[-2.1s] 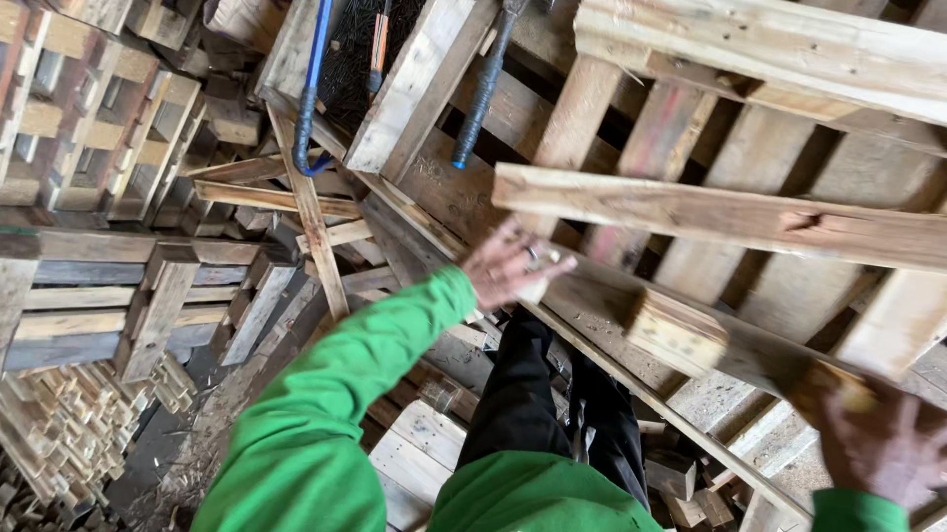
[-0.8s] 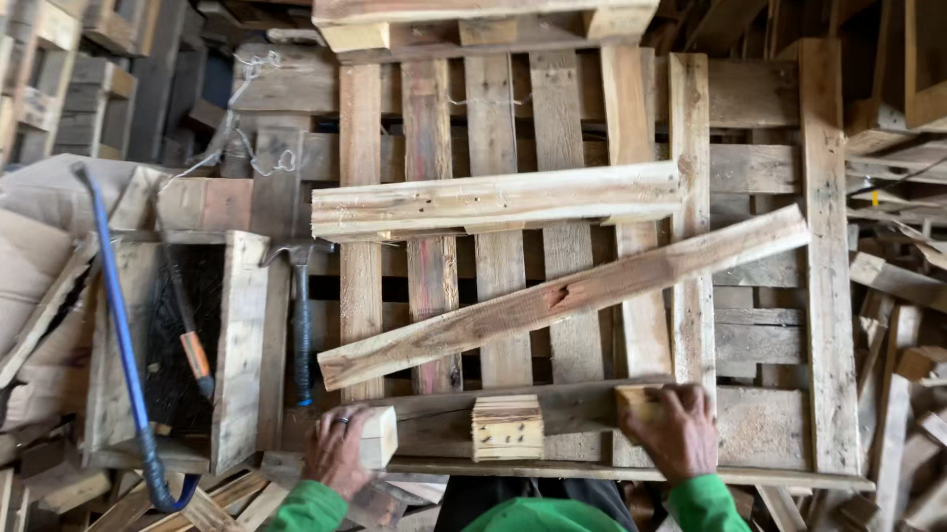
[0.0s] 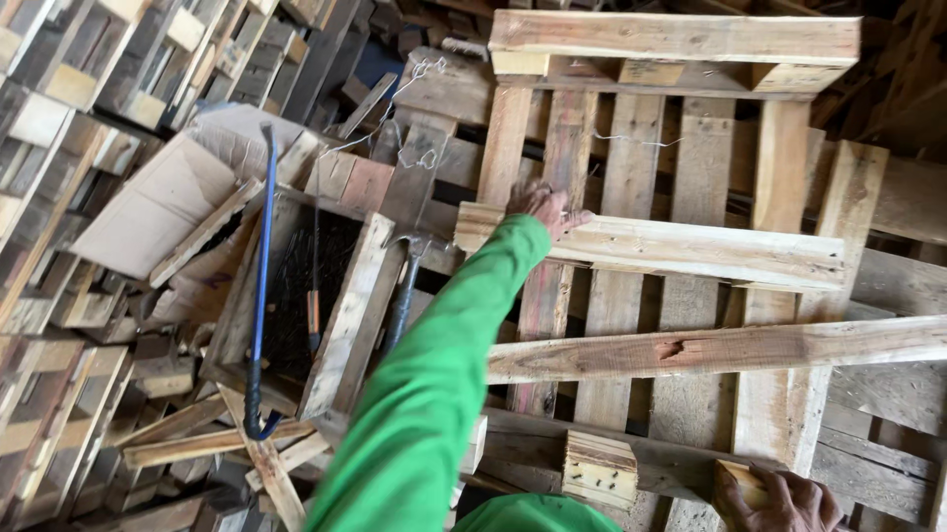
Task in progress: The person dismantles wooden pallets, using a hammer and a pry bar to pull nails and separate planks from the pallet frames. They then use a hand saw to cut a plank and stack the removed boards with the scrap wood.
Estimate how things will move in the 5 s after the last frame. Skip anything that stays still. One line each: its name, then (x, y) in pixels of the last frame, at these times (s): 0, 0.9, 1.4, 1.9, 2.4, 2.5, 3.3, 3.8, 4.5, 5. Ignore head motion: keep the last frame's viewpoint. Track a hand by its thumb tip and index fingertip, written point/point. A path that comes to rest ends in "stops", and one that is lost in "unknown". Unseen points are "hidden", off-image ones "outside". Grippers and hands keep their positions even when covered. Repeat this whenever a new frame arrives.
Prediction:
claw hammer with wrapped handle: (404, 288) (404, 288) (404, 288) (404, 288) (404, 288) (404, 288) (404, 288) (415, 259) (431, 267) outside
wooden pallet with blocks: (629, 266) (632, 258) (599, 323) (559, 309) stops
left hand: (588, 221)/(564, 195) (606, 204)/(569, 206) (432, 377)/(426, 365) (430, 411)/(417, 400) (333, 380)/(298, 360) (348, 379)/(318, 359) (360, 373)/(306, 367) (434, 294)/(429, 291) (453, 309)/(446, 320) (583, 397)/(569, 392)
right hand: (715, 500)/(733, 472) (689, 509)/(710, 510) (732, 494)/(748, 496) (596, 492)/(604, 439) (613, 500)/(618, 444) (613, 503)/(616, 448) (600, 485)/(596, 467) (570, 436)/(567, 425) (540, 431)/(533, 424) outside

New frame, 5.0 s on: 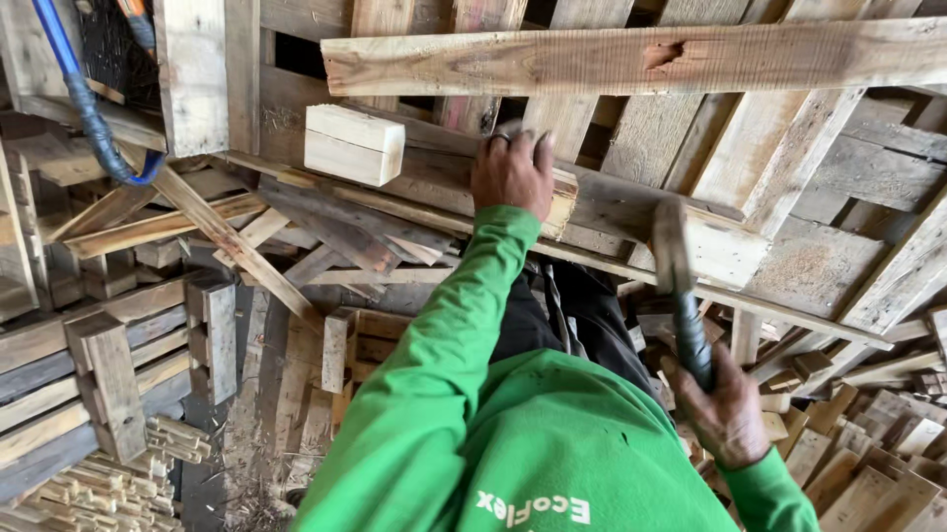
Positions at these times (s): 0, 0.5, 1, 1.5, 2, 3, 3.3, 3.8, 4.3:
claw hammer with wrapped handle: (684, 303) (579, 391) (564, 384) (569, 345) (801, 331) (632, 139) outside outside outside
long plank with reddish knot: (651, 59) (651, 59) (651, 59) (651, 59) (651, 59) (697, 70) (682, 90) (595, 121) (612, 199)
left hand: (547, 137)/(532, 134) (525, 127)/(514, 135) (529, 129)/(519, 138) (539, 134)/(528, 144) (545, 140)/(533, 149) (519, 124)/(507, 39) (485, 117)/(480, 77) (438, 105)/(475, 68) (523, 192)/(509, 118)
right hand: (666, 363)/(683, 357) (623, 394)/(647, 365) (624, 396)/(649, 371) (612, 387)/(639, 361) (702, 381)/(680, 367) (633, 213)/(662, 208) (629, 29)/(645, 19) (671, 167)/(696, 112) (714, 267)/(748, 218)

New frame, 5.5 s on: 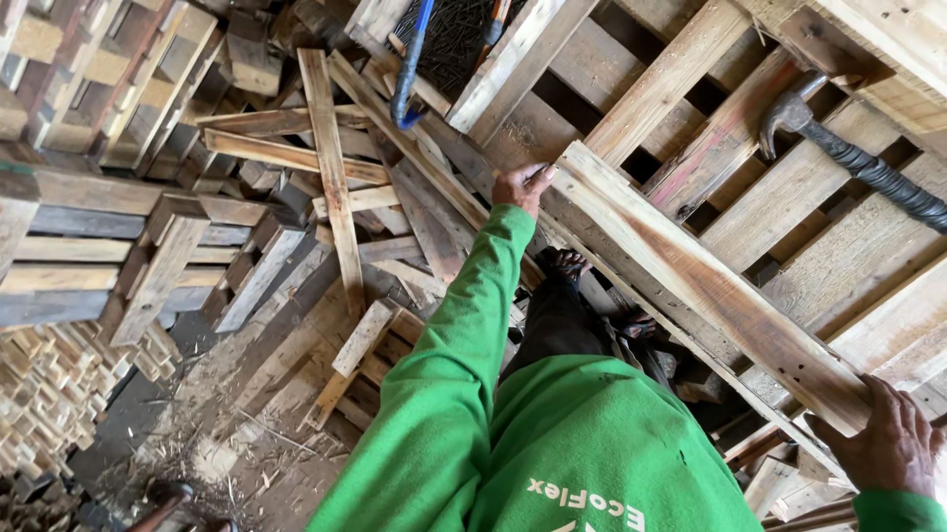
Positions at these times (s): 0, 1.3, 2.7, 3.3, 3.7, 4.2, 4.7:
long plank with reddish knot: (732, 303) (751, 353) outside (735, 314) (775, 275) (750, 325) (745, 323)
left hand: (560, 156)/(556, 151) (479, 131)/(473, 127) (527, 175)/(525, 166) (549, 144)/(539, 130) (557, 102)/(548, 85) (547, 150)/(535, 135) (544, 162)/(534, 149)
right hand: (804, 413)/(868, 378) (735, 397)/(723, 393) outside (771, 316)/(771, 304) (851, 299)/(844, 297) (742, 318)/(768, 292) (710, 351)/(753, 294)

